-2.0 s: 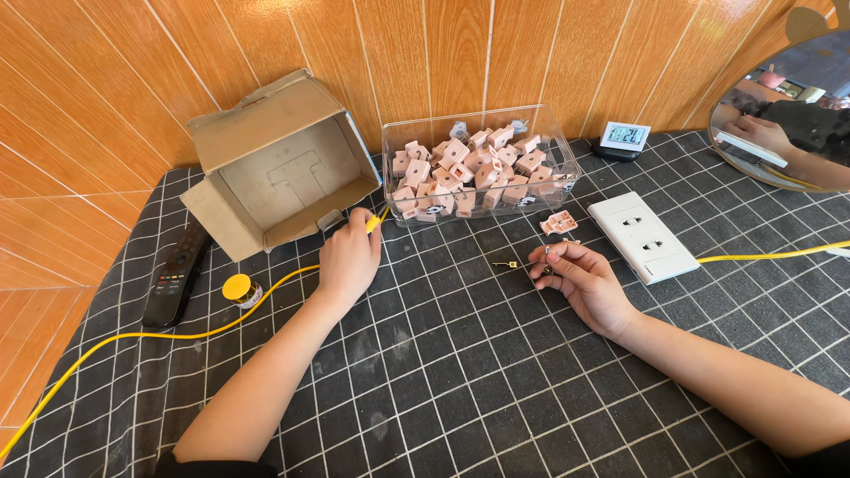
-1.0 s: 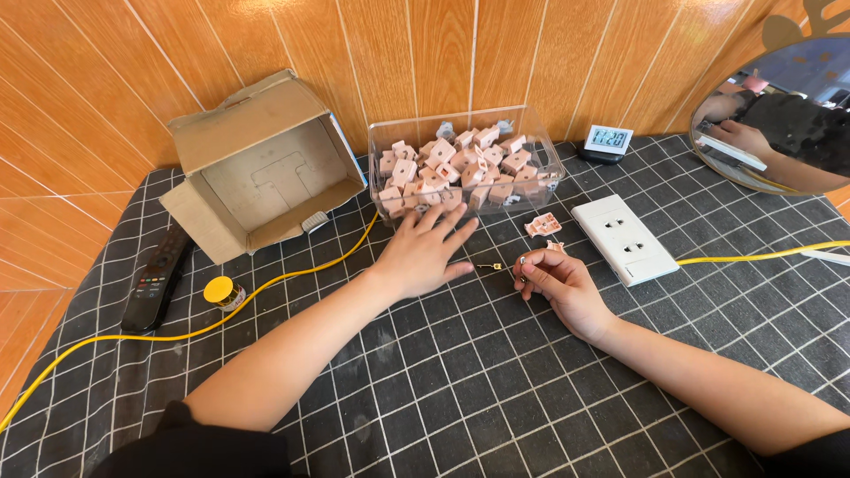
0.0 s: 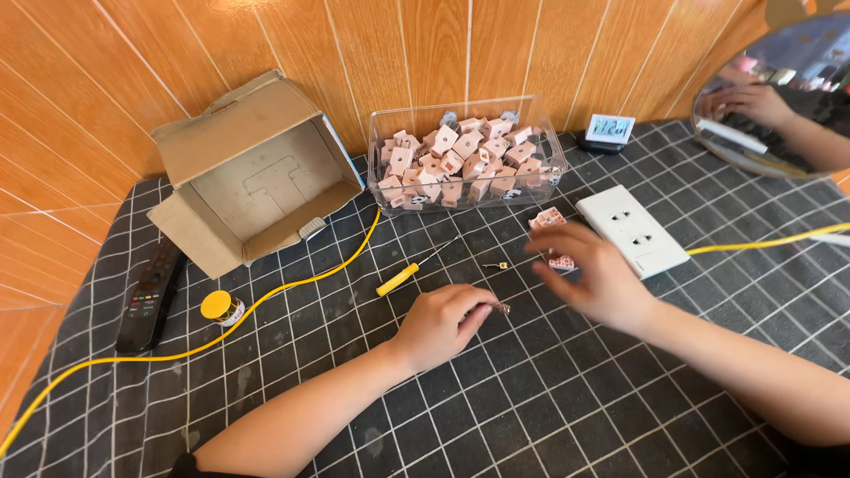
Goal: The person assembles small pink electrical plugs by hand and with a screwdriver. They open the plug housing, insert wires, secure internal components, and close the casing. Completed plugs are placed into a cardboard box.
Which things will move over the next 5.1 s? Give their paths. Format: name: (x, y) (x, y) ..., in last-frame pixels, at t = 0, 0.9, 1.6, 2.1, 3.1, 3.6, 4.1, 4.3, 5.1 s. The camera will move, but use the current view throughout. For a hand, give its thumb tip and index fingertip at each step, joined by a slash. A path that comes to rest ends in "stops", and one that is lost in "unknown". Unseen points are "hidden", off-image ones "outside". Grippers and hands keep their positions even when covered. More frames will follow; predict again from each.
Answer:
yellow-handled screwdriver: (409, 271) (409, 271) (409, 271) (409, 271) (409, 271) (409, 271) (409, 271) (415, 271) (446, 275)
pink plug base half: (562, 262) (562, 262) (562, 262) (548, 259) (513, 287) (507, 303) (509, 301) (513, 284) (536, 260)
metal plug pin with brass terminal: (502, 307) (506, 317) (503, 314) (492, 293) (496, 291) (499, 304) (499, 300) (506, 291) (534, 255)
left hand: (488, 306)/(496, 300) (491, 313)/(498, 311) (489, 311)/(497, 308) (479, 296)/(483, 292) (481, 287)/(494, 288) (486, 294)/(496, 299) (482, 294)/(494, 296) (462, 273)/(479, 253) (432, 281)/(431, 281)
right hand: (533, 271)/(523, 248) (515, 209)/(516, 179) (536, 204)/(536, 166) (565, 270)/(542, 251) (491, 300)/(509, 327) (489, 324)/(513, 334) (491, 313)/(510, 339) (504, 292)/(498, 311) (524, 259)/(509, 270)

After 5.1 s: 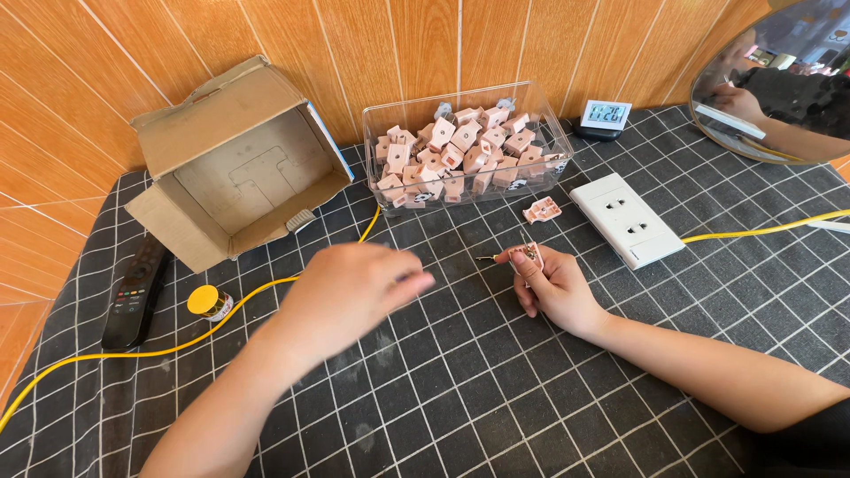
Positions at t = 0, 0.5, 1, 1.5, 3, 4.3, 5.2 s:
yellow-handled screwdriver: (434, 271) (464, 276) (467, 289) (473, 298) (490, 294) (412, 253) (428, 258)
pink plug base half: (529, 255) (524, 257) (523, 261) (521, 262) (519, 266) (533, 246) (521, 271)
metal plug pin with brass terminal: (527, 248) (521, 247) (519, 250) (517, 253) (511, 257) (539, 233) (522, 253)
metal plug pin with brass terminal: (487, 258) (487, 258) (487, 258) (487, 258) (487, 258) (487, 258) (476, 282)
left hand: (419, 281)/(418, 280) (463, 286)/(467, 268) (474, 294)/(469, 284) (479, 305)/(463, 297) (480, 311)/(489, 310) (426, 255)/(436, 245) (466, 285)/(472, 277)
right hand: (517, 253)/(501, 264) (513, 256)/(497, 266) (511, 259)/(496, 269) (507, 261)/(498, 279) (505, 271)/(495, 279) (527, 231)/(512, 255) (516, 256)/(494, 281)

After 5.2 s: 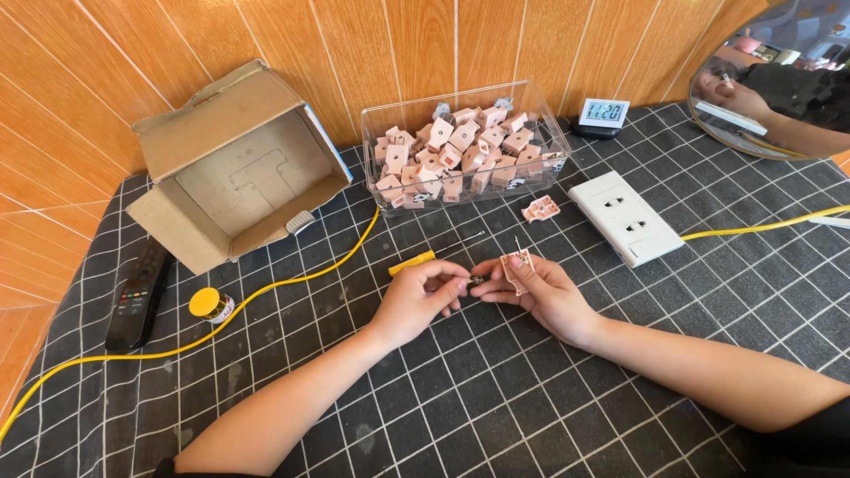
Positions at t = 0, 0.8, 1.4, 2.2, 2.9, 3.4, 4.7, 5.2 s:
yellow-handled screwdriver: (425, 258) (425, 258) (425, 258) (404, 287) (383, 266) (382, 256) (397, 273) (386, 289)
pink plug base half: (518, 270) (498, 297) (499, 283) (504, 273) stops
metal plug pin with brass terminal: (474, 280) (489, 300) (493, 280) (497, 266) stops
left hand: (464, 284)/(469, 276) (474, 296)/(483, 299) (444, 264)/(448, 242) (424, 289)/(418, 288) (398, 259)/(385, 265) (393, 251)/(382, 250) (405, 268)/(399, 270) (396, 287)/(385, 298)
right hand: (513, 254)/(491, 280) (493, 281)/(497, 316) (490, 283)/(483, 305) (497, 273)/(476, 269) stops

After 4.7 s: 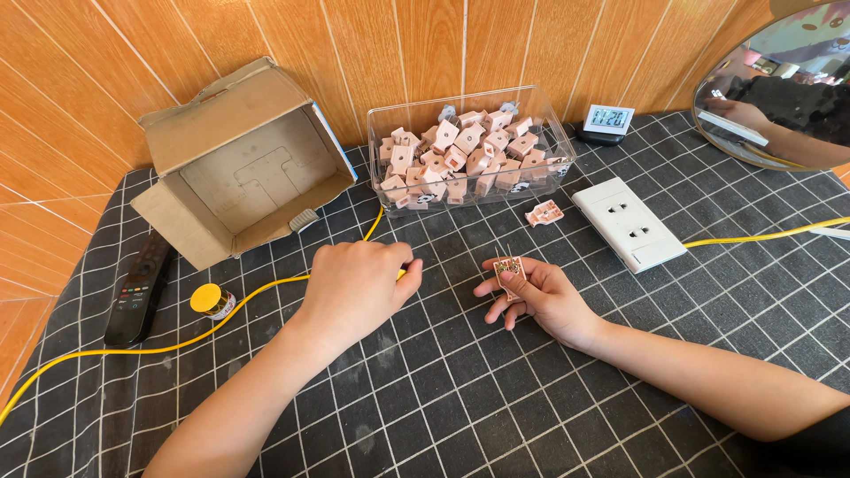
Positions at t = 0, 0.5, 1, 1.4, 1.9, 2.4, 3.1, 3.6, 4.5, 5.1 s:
yellow-handled screwdriver: (400, 274) (389, 289) (427, 287) (432, 293) (461, 302) (454, 305) (445, 308) hidden hidden (422, 266)
pink plug base half: (509, 274) (508, 272) (507, 273) (505, 274) (502, 276) (502, 276) (504, 274) (505, 274) (503, 276) (541, 229)
left hand: (408, 268)/(401, 270) (398, 288)/(387, 298) (449, 277)/(447, 275) (452, 282)/(448, 282) (487, 325)/(458, 306) (456, 309)/(459, 321) (472, 313)/(465, 279) (477, 308)/(464, 317) (453, 295)/(431, 305) (442, 260)/(442, 260)
right hand: (501, 272)/(482, 267) (501, 271)/(482, 266) (499, 276)/(480, 268) (499, 278)/(478, 269) (498, 282)/(478, 275) (497, 283)/(477, 276) (499, 281)/(479, 275) (499, 279)/(480, 275) (499, 282)/(479, 277) (530, 235)/(523, 228)

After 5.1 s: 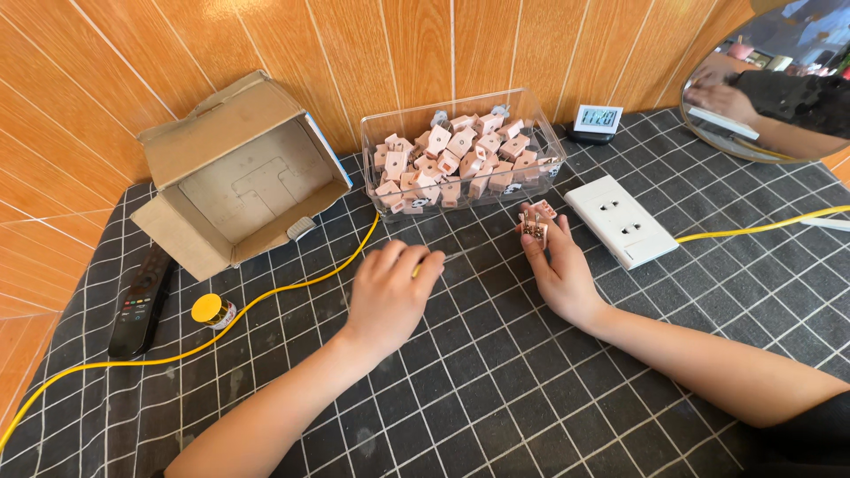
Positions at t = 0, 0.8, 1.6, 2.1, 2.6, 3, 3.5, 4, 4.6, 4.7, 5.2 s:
pink plug base half: (534, 230) (492, 305) (513, 282) (510, 285) (508, 285) (505, 283) (507, 284) (507, 281) (492, 290) (491, 289) (484, 292)
pink plug cover half: (542, 211) (477, 290) (468, 306) (469, 288) (474, 299) (476, 298) (475, 299) (473, 293) (477, 292) stops
left hand: (437, 263)/(438, 262) (466, 297)/(472, 285) (462, 310)/(464, 305) (458, 285)/(466, 287) (465, 291)/(469, 293) (462, 287)/(464, 270) (485, 320)/(476, 278) (481, 314)/(468, 264) (485, 316)/(475, 265) (482, 311)/(473, 262) (487, 316)/(482, 267)
right hand: (524, 235)/(517, 229) (487, 312)/(475, 318) (509, 274)/(486, 280) (505, 278)/(476, 285) (505, 279)/(484, 283) (501, 276)/(482, 283) (501, 276)/(483, 284) (499, 273)/(481, 280) (502, 279)/(469, 279) (504, 278)/(468, 277) (498, 286)/(467, 277)

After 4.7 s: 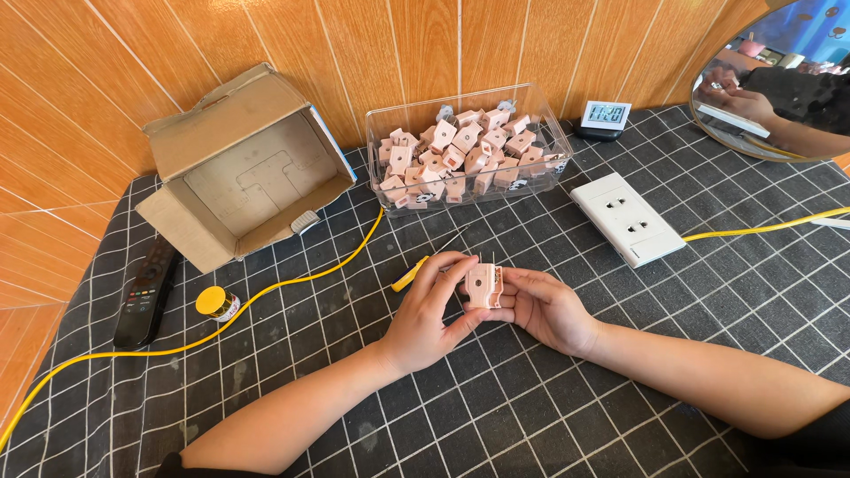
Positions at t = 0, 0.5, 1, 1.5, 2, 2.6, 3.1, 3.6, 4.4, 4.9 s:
yellow-handled screwdriver: (418, 267) (418, 267) (418, 267) (418, 267) (423, 264) (411, 296) (446, 279) (452, 287) (446, 302) (466, 306)
pink plug base half: (494, 285) (487, 288) (492, 295) (491, 304) (510, 275) (507, 267) (508, 267) (505, 268) (501, 272) (500, 274)
pink plug cover half: (479, 285) (485, 288) (490, 295) (491, 306) (509, 275) (507, 267) (506, 267) (505, 268) (500, 273) (498, 275)
left hand: (485, 308)/(477, 258) (491, 312)/(486, 263) (496, 320)/(491, 279) (490, 304)/(495, 279) (420, 277)/(424, 253) (432, 299)/(409, 299) (444, 289)/(448, 275) (452, 294)/(461, 289) (454, 305)/(445, 314) (464, 308)/(468, 309)
right hand: (508, 274)/(471, 273) (501, 282)/(471, 273) (484, 311)/(471, 288) (480, 325)/(468, 301) (500, 275)/(490, 271) (495, 276)/(488, 259) (493, 279)/(487, 261) (492, 282)/(486, 262) (494, 286)/(484, 274) (493, 289)/(484, 281)

